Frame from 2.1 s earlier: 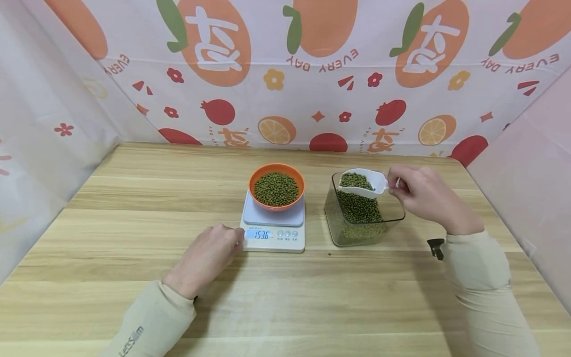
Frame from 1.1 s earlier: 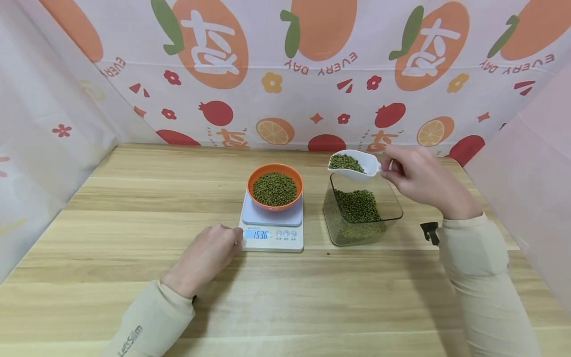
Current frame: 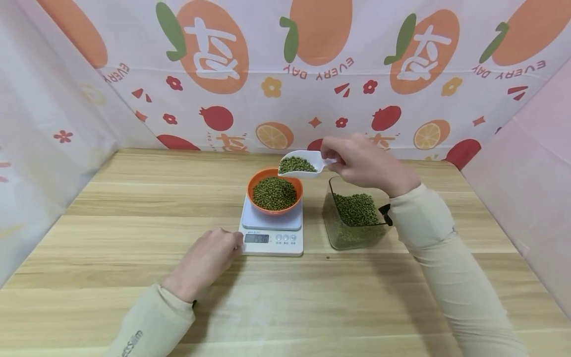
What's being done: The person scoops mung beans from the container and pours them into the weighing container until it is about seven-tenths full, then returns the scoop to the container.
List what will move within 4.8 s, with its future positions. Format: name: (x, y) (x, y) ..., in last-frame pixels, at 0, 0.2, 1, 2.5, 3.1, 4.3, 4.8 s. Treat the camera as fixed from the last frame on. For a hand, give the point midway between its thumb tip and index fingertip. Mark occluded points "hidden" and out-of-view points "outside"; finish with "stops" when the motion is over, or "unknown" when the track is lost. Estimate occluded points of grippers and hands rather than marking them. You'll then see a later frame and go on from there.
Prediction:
white plastic scoop: (303, 164) (301, 168) (295, 172) (297, 165) (293, 164) (361, 166) (367, 183)
right hand: (314, 162) (311, 164) (298, 167) (300, 162) (298, 159) (371, 170) (376, 181)

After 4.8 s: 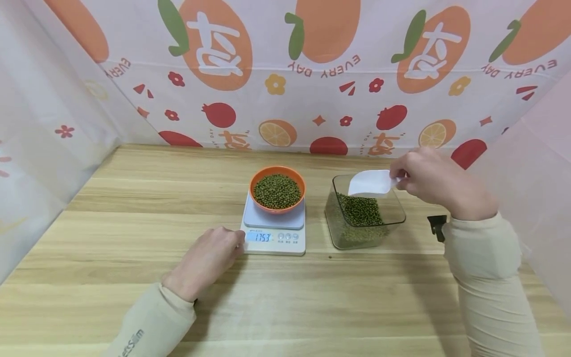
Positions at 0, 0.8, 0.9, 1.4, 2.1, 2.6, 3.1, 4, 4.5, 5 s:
white plastic scoop: (372, 183) (365, 201) (364, 202) (361, 206) (355, 208) (353, 207) (352, 204) (360, 200) (364, 193) (366, 190)
right hand: (381, 182) (375, 195) (374, 196) (370, 200) (357, 207) (356, 209) (360, 206) (369, 205) (374, 202) (375, 200)

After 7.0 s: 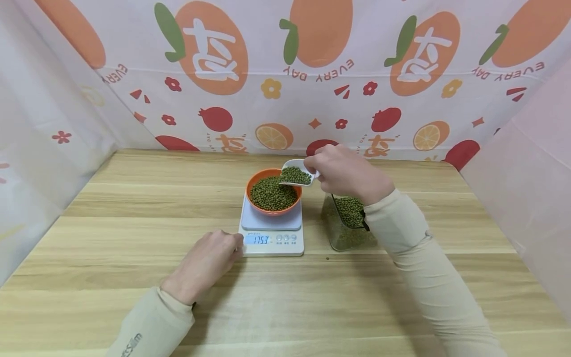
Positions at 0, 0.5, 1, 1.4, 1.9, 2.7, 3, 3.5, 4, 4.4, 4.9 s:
white plastic scoop: (298, 174) (295, 175) (292, 176) (291, 175) (288, 173) (287, 168) (288, 168) (291, 168) (310, 163) (325, 163) (345, 165)
right hand: (305, 175) (299, 176) (292, 174) (292, 172) (290, 173) (290, 168) (291, 169) (294, 168) (319, 163) (334, 164) (355, 172)

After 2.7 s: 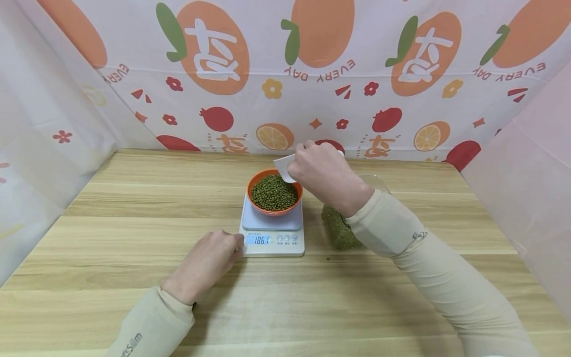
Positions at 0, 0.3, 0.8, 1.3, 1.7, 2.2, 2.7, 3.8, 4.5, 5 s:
white plastic scoop: (288, 168) (289, 168) (292, 168) (311, 163) (326, 164) (346, 165) (360, 177) (350, 202) (349, 205) hidden
right hand: (291, 168) (292, 169) (295, 168) (320, 163) (335, 164) (356, 172) (368, 185) (353, 207) (351, 208) unknown

